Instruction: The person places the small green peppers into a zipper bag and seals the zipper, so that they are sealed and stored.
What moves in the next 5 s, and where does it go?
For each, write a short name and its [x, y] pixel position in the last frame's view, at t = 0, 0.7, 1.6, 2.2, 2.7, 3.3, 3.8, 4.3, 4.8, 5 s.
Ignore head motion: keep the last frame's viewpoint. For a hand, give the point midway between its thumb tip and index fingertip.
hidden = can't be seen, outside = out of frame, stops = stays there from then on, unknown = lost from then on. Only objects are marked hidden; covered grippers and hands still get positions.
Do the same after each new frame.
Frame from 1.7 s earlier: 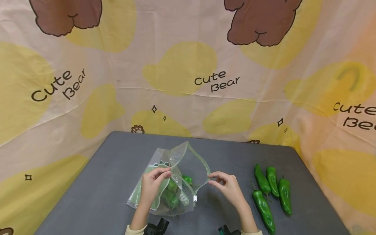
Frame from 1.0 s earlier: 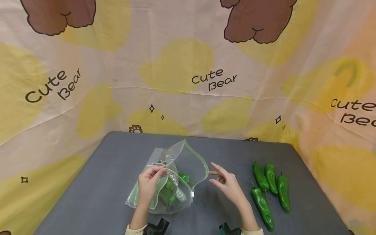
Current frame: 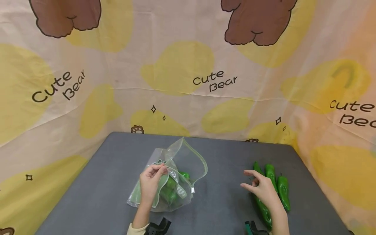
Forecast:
large green pepper: [263, 210] [263, 210] [263, 207] [263, 204] [262, 195] [255, 182] [253, 179] [251, 176] [248, 175] [249, 174]
right hand: [239, 179] [255, 185] unknown

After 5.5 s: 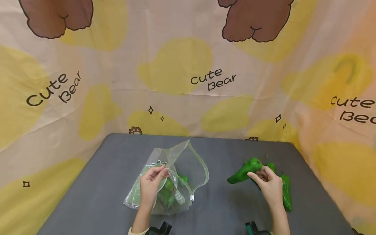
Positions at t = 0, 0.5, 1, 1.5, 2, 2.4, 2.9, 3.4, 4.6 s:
large green pepper: [244, 172] [236, 174] [229, 175] [224, 176] [218, 175] [213, 178] [212, 176] [206, 176] [196, 176]
right hand: [250, 173] [242, 176] [236, 178] [230, 177] [224, 176] [218, 180] [218, 180] [211, 180] [200, 176]

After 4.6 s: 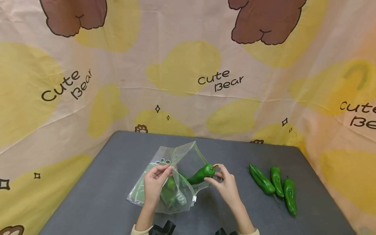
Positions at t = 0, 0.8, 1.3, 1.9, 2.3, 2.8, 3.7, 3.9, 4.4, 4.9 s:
large green pepper: [201, 175] [197, 178] [194, 180] [194, 187] [194, 188] [193, 185] [191, 188] [190, 189] [189, 187] [187, 187]
right hand: [206, 175] [202, 177] [200, 178] [201, 182] [200, 188] [201, 183] [203, 181] [200, 182] [202, 178] [206, 175]

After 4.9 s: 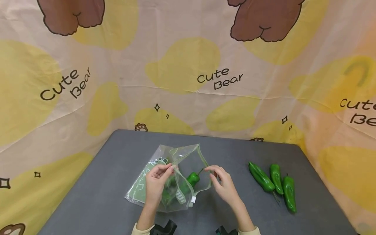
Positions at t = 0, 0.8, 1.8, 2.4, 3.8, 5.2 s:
right hand: [206, 173] [225, 166] [262, 171] [266, 173] [270, 179] [263, 188]

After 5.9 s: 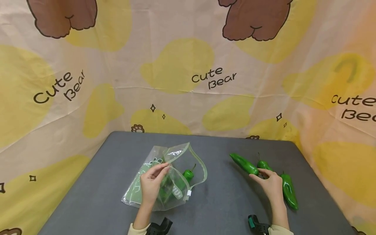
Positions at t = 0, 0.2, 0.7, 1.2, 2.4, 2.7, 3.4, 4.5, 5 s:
slender green pepper: [244, 164] [244, 163] [244, 164] [245, 165] [246, 165] [248, 165] [244, 167] [229, 165] [217, 165]
right hand: [252, 172] [252, 170] [253, 169] [254, 168] [252, 166] [252, 165] [253, 167] [242, 165] [231, 165]

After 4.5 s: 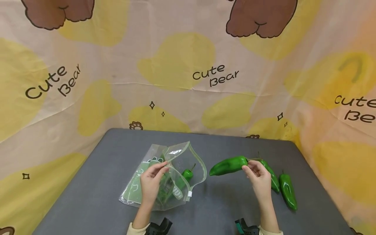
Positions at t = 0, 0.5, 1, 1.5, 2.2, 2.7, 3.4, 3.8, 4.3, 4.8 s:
slender green pepper: [229, 165] [217, 166] [209, 163] [202, 167] [200, 175] [195, 176] [191, 179] [189, 180] [187, 180] [185, 182]
right hand: [243, 166] [232, 166] [223, 163] [216, 166] [210, 170] [203, 172] [196, 176] [194, 178] [192, 178] [190, 182]

